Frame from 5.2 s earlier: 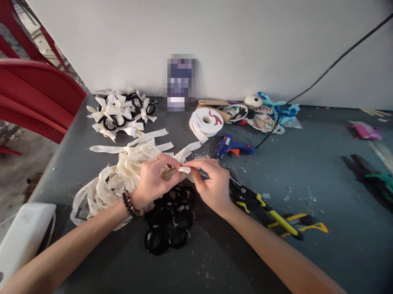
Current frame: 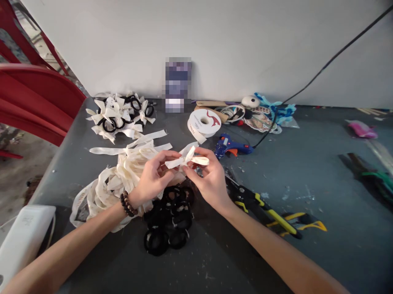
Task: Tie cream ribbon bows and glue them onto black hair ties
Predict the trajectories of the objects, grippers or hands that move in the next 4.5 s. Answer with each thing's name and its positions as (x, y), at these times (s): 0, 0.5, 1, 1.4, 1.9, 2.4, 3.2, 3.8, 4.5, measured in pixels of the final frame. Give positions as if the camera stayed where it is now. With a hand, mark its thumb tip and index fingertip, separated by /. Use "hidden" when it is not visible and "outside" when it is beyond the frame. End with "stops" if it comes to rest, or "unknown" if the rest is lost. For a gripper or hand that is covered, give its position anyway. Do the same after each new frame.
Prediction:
cream ribbon bow: (185, 161) (174, 166) (174, 170) (178, 171) (182, 169) stops
left hand: (180, 172)/(181, 157) (180, 165)/(176, 162) (184, 171)/(177, 167) (183, 172)/(183, 168) (177, 170)/(181, 168) (177, 171)/(180, 172) stops
right hand: (184, 167)/(191, 152) (187, 168)/(191, 155) (185, 166)/(183, 164) (190, 165)/(184, 161) (187, 168)/(184, 161) (184, 170)/(183, 164) (185, 168)/(185, 161) stops

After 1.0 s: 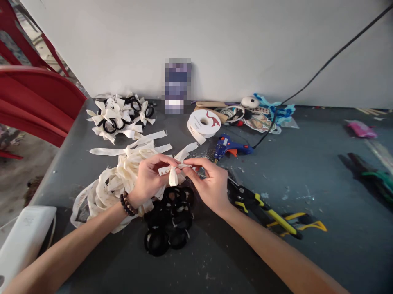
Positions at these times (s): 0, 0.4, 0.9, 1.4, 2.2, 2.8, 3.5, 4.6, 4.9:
cream ribbon bow: (174, 171) (178, 171) (182, 170) (181, 170) (182, 171) (182, 171) (183, 170) (180, 166) (181, 165)
left hand: (184, 172)/(177, 168) (183, 173)/(183, 169) (177, 170)/(181, 169) (177, 172)/(180, 172) (180, 172)/(180, 173) (181, 173)/(180, 176) (181, 172)/(181, 174) (182, 170)/(180, 170) (181, 166)/(180, 171)
right hand: (184, 166)/(183, 164) (190, 165)/(184, 161) (187, 169)/(184, 162) (184, 170)/(182, 164) (185, 169)/(184, 162) (186, 168)/(184, 163) (187, 168)/(186, 162) (182, 168)/(186, 156) (184, 167)/(187, 157)

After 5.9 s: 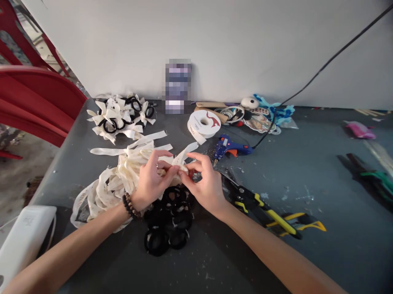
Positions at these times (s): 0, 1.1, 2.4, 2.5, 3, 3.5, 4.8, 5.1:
cream ribbon bow: (179, 163) (180, 174) (181, 169) (181, 169) (180, 167) (181, 168) (182, 169) (183, 172)
left hand: (178, 167)/(171, 157) (180, 170)/(175, 147) (180, 169)/(179, 169) (181, 170)/(179, 170) (179, 168)/(173, 164) (181, 168)/(181, 169) (187, 173)/(176, 174) (190, 176)/(178, 177)
right hand: (181, 172)/(186, 157) (182, 168)/(179, 166) (187, 168)/(180, 166) (188, 168)/(180, 165) (187, 167)/(180, 166) (188, 166)/(183, 168) (187, 167)/(182, 165) (186, 169)/(183, 170)

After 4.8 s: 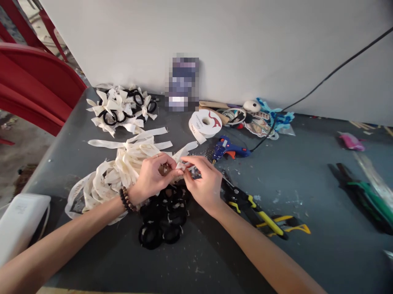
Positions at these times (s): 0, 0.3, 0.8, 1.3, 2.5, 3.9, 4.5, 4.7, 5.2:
left hand: (186, 171)/(175, 171) (189, 174)/(177, 174) (181, 168)/(179, 166) (183, 168)/(182, 169) (175, 163)/(178, 160) (179, 165)/(173, 153) (179, 165)/(171, 157) (176, 164)/(171, 157) (177, 164)/(178, 162)
right hand: (186, 165)/(181, 163) (185, 167)/(182, 168) (185, 164)/(181, 162) (183, 164)/(183, 167) (184, 162)/(185, 161) (181, 166)/(181, 169) (183, 163)/(188, 162) (182, 164)/(188, 160) (183, 163)/(188, 158)

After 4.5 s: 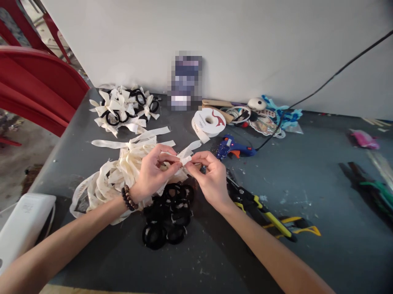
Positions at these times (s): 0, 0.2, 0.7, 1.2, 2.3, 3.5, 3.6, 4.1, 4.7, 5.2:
left hand: (182, 165)/(174, 156) (179, 163)/(174, 156) (180, 163)/(181, 161) (186, 170)/(187, 162) (186, 170)/(182, 168) (182, 164)/(179, 163) (183, 165)/(180, 163) (176, 154)/(178, 159) (186, 168)/(185, 164) (182, 164)/(183, 163)
right hand: (186, 162)/(191, 162) (185, 163)/(191, 159) (186, 162)/(191, 158) (185, 164)/(190, 159) (187, 164)/(192, 158) (183, 170)/(190, 153) (184, 168)/(191, 153) (189, 162)/(195, 149) (185, 164)/(191, 157) (186, 164)/(191, 156)

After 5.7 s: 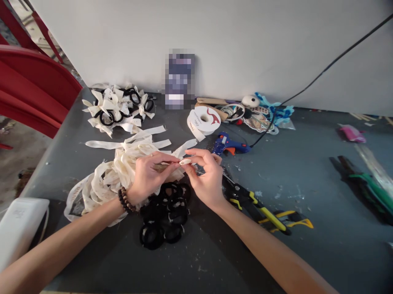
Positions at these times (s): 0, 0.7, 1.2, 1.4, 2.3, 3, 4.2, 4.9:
cream ribbon bow: (184, 162) (182, 162) (181, 162) (181, 162) (182, 163) (180, 161) (183, 159) (175, 161)
left hand: (180, 165)/(180, 163) (180, 164)/(179, 164) (174, 161)/(175, 162) (174, 162)/(179, 161) (178, 167)/(175, 168) (172, 165)/(170, 164) (178, 163)/(172, 152) (172, 157)/(165, 140)
right hand: (182, 163)/(185, 155) (179, 163)/(186, 152) (179, 162)/(186, 152) (180, 163)/(187, 153) (181, 163)/(188, 152) (178, 166)/(183, 154) (189, 157)/(200, 149) (182, 165)/(180, 162)

